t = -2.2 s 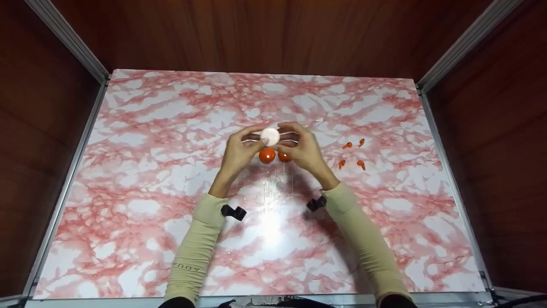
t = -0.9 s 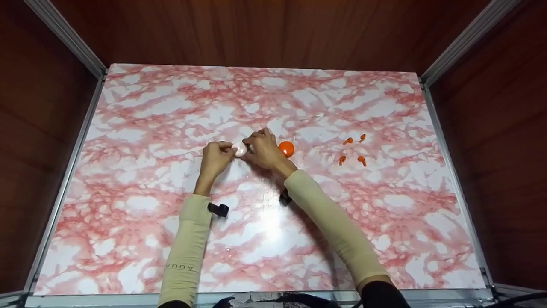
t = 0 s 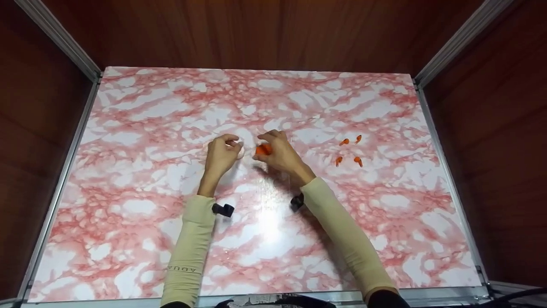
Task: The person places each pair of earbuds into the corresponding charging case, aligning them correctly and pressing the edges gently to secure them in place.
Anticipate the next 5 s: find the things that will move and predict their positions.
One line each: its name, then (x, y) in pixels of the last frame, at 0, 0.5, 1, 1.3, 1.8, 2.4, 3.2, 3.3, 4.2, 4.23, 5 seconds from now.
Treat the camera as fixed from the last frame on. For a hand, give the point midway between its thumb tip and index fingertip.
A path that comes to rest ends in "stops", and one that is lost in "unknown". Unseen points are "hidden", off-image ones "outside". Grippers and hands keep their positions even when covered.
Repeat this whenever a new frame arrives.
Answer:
orange earbud case: (263, 151) (263, 151) (265, 152) (265, 152) (269, 139) (277, 133) (280, 134) (281, 134) (281, 133) (280, 133) (275, 133)
left hand: (246, 138) (260, 142) (267, 145) (267, 145) (272, 135) (283, 133) (285, 133) (286, 134) (283, 135) (283, 135) (278, 135)
right hand: (260, 145) (278, 143) (273, 153) (274, 150) (279, 137) (285, 127) (288, 125) (289, 126) (296, 121) (298, 121) (339, 138)

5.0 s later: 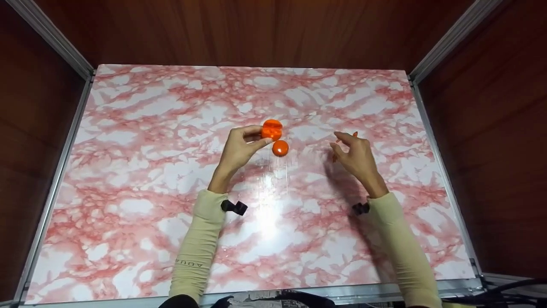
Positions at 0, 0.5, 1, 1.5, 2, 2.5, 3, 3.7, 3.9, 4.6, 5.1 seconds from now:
orange earbud case: (272, 130) (270, 130) (272, 132) (272, 132) (273, 131) (274, 132) (274, 131) (277, 133) (277, 133) (282, 136) (284, 137)
orange earbud: hidden hidden hidden hidden hidden hidden (346, 146) (327, 138) (320, 135) (306, 130) (299, 131)
left hand: (275, 132) (275, 133) (276, 134) (276, 134) (277, 134) (277, 135) (277, 135) (280, 135) (281, 136) (285, 138) (288, 140)
right hand: (336, 135) (351, 144) (360, 156) (356, 157) (360, 157) (359, 157) (348, 142) (331, 135) (324, 132) (311, 128) (302, 129)

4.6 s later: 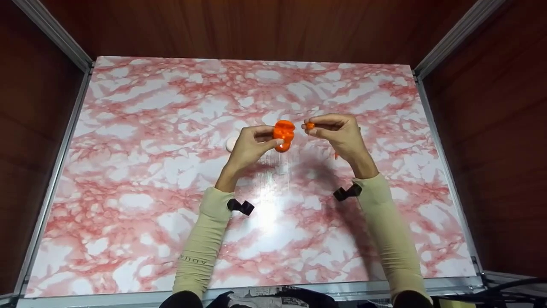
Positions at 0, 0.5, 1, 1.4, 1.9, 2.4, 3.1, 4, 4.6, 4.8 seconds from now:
orange earbud case: (284, 131) (286, 132) (287, 134) (287, 135) (286, 136) (288, 137) (289, 138) stops
orange earbud: (309, 126) (302, 126) (295, 132) (294, 134) stops
left hand: (287, 133) (290, 135) (291, 137) (292, 139) (292, 140) (293, 140) (293, 142) (296, 144) (298, 143) (300, 143)
right hand: (314, 123) (305, 124) (299, 128) (295, 130) (292, 135) stops

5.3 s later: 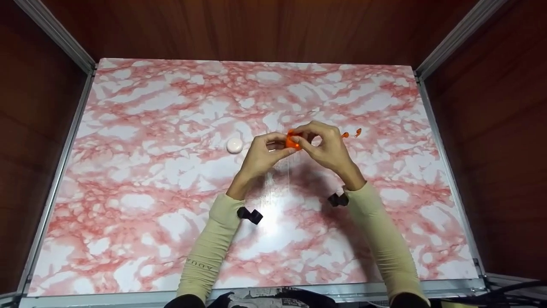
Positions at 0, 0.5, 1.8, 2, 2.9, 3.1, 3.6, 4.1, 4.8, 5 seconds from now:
orange earbud case: (292, 139) (287, 134) (278, 136) (278, 137) (279, 136) (281, 137) (283, 138) (289, 136) stops
orange earbud: hidden hidden hidden hidden hidden hidden (327, 142) (312, 140) (305, 134) (306, 133)
left hand: (300, 143) (290, 138) (280, 139) (281, 139) (281, 140) (282, 140) (285, 140) (292, 141) stops
right hand: (296, 134) (309, 127) (340, 152) (340, 154) (343, 152) (339, 148) (332, 139) (318, 136) (308, 131) (308, 131)

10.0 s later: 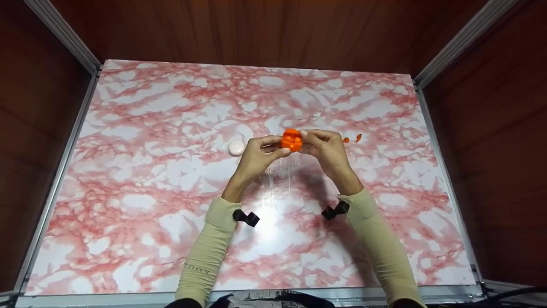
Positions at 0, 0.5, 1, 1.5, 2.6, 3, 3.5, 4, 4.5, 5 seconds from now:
orange earbud case: (291, 140) (291, 141) (288, 141) (279, 141) (262, 147) stops
left hand: (294, 143) (294, 141) (290, 141) (280, 139) (263, 146) (261, 145) (264, 140) (283, 133) (281, 142) (286, 143)
right hand: (303, 130) (303, 130) (297, 137) (283, 140) (267, 146) (266, 146) (275, 139) (296, 134) (297, 142) (297, 141)

